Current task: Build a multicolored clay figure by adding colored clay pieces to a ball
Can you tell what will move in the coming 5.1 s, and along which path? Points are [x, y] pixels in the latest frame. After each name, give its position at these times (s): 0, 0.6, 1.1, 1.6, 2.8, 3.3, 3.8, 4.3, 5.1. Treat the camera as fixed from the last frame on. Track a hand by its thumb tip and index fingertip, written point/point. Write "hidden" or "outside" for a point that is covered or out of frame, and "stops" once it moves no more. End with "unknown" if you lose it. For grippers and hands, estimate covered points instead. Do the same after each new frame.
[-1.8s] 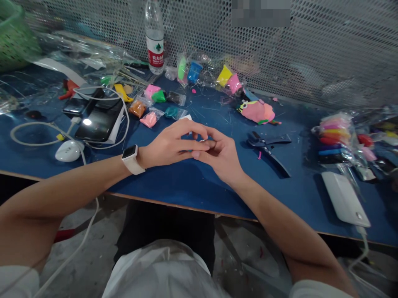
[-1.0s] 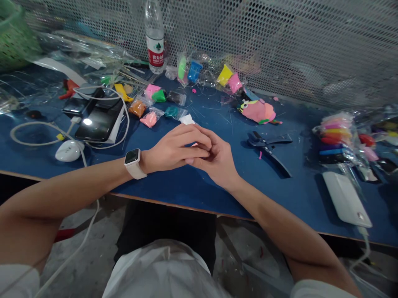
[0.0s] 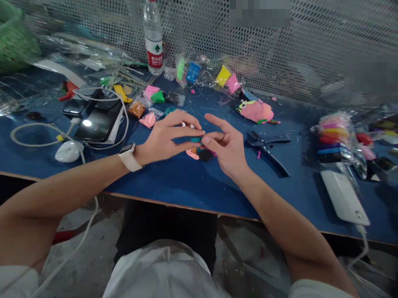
multicolored clay ball: [201, 151] [201, 151] [201, 151] [203, 149] [193, 131] [193, 131] [193, 131] [194, 132] [193, 126]
small teal clay piece: [197, 139] [201, 131] [197, 132] [204, 128] [201, 142] [208, 139] [207, 136] [207, 135] [208, 128]
left hand: [201, 144]/[203, 137] [201, 135]/[202, 130] [202, 138]/[200, 131] [202, 161]/[205, 144] [195, 141]/[190, 126] [198, 134]/[196, 129] [199, 131]/[197, 124] [200, 133]/[198, 125] [197, 125]/[194, 119]
right hand: [199, 139]/[201, 115] [204, 137]/[209, 115] [202, 135]/[207, 122] [211, 126]/[214, 118] [205, 137]/[205, 126] [212, 131]/[215, 122] [208, 136]/[212, 124] [206, 136]/[212, 123] [205, 130]/[213, 128]

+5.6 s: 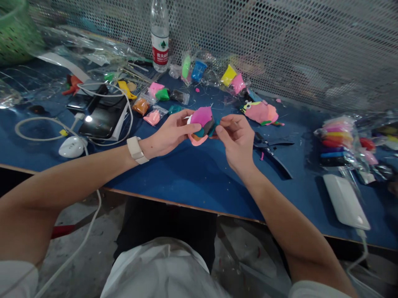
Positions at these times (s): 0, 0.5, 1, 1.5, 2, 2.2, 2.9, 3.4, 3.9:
small teal clay piece: [214, 129] [215, 130] [217, 132] [216, 125] [217, 121] [217, 121] [219, 120] stops
left hand: [203, 124]/[200, 119] [207, 129]/[203, 120] [209, 135]/[208, 123] [205, 122]/[203, 120] [203, 122]/[204, 116] [203, 122]/[203, 117] [201, 122]/[203, 117] [201, 124]/[202, 117] [203, 131]/[204, 117]
right hand: [215, 127]/[221, 123] [216, 126]/[217, 121] [219, 123]/[219, 125] [215, 130]/[216, 117] [210, 133]/[217, 120] [211, 132]/[216, 122] [216, 132]/[217, 129] [212, 137]/[214, 134] [215, 134]/[217, 129]

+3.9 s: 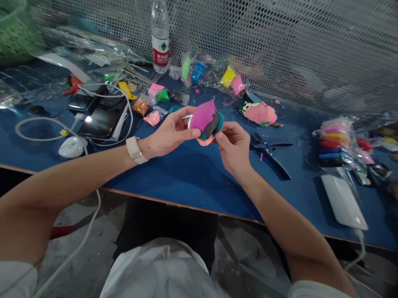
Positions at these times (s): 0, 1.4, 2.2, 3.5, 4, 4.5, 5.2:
multicolored clay ball: [205, 122] [200, 153] stops
small teal clay piece: [220, 122] [205, 158] hidden hidden hidden [204, 160] [204, 160]
left hand: [203, 132]/[203, 118] [203, 154]/[211, 140] [202, 150]/[214, 150] [203, 150]/[213, 149] [203, 147]/[213, 144] stops
right hand: [215, 134]/[216, 129] [219, 124]/[218, 124] [210, 168]/[198, 166] [210, 166]/[202, 165] [211, 164]/[204, 165] [214, 160]/[207, 161] [214, 158]/[206, 156]

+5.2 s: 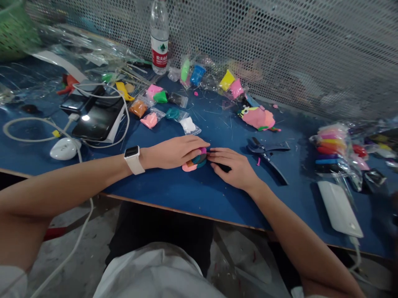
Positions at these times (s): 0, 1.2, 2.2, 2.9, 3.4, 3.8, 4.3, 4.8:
multicolored clay ball: [195, 161] [195, 161] [195, 161] [195, 161] [195, 161] [197, 158] [206, 160] [220, 142]
left hand: [200, 151]/[209, 149] [201, 151]/[207, 146] [191, 134]/[199, 134] [190, 136]/[199, 134] [185, 154]/[204, 142] [189, 166]/[208, 142] [195, 139]/[207, 125] [190, 137]/[200, 133]
right hand: [211, 162]/[204, 160] [205, 172]/[196, 169] [208, 171]/[201, 170] [212, 167]/[203, 166] [201, 169]/[203, 144] [198, 168]/[202, 144] [203, 164]/[204, 146] [213, 146]/[211, 131]

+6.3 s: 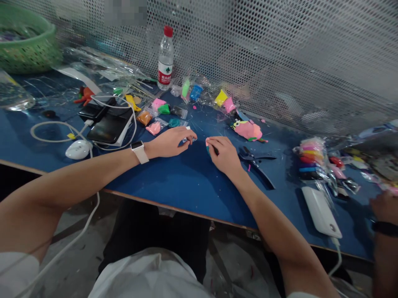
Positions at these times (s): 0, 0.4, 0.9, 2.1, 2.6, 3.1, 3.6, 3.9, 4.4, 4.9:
small bag of white clay: [187, 133] [187, 133] [187, 133] [187, 133] [187, 133] [189, 136] [188, 135] [185, 138] [193, 129] [206, 137]
left hand: [188, 141]/[196, 140] [190, 142]/[197, 141] [189, 142]/[196, 142] [190, 143]/[196, 143] [190, 143]/[196, 143] [184, 136]/[192, 134] [178, 134]/[194, 129] [182, 140]/[187, 133] [188, 134]/[196, 122] [187, 138]/[200, 127]
right hand: [213, 141]/[207, 141] [212, 144]/[206, 144] [211, 146]/[207, 143] [211, 150]/[207, 143] [211, 149]/[206, 144] [210, 147]/[205, 143] [202, 152]/[198, 146] [204, 153]/[204, 143] [204, 147]/[204, 138] [217, 140]/[215, 144]

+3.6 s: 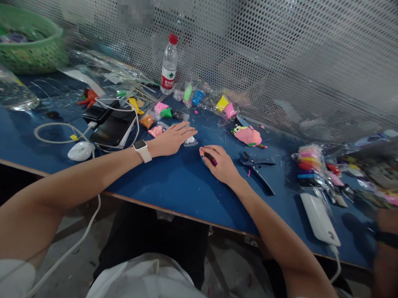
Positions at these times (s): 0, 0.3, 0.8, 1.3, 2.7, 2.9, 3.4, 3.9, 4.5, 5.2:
small bag of white clay: [190, 140] [187, 143] [195, 134] [208, 143] [204, 150] [204, 150] [206, 147] [204, 150] [205, 152] [204, 154]
left hand: [179, 138]/[196, 134] [183, 144]/[189, 137] [190, 139]/[198, 127] [189, 143]/[203, 133] [200, 156]/[206, 144] [199, 155]/[207, 144] [200, 152]/[206, 136] [206, 159]/[198, 163] [199, 158]/[194, 163] [197, 159]/[191, 163]
right hand: [203, 157]/[199, 150] [205, 158]/[205, 148] [205, 152]/[206, 143] [219, 146]/[216, 150] [215, 151]/[213, 156] [213, 151]/[212, 156] [215, 148]/[212, 154] [200, 162]/[204, 165] [202, 161]/[205, 167] [200, 162]/[202, 170]

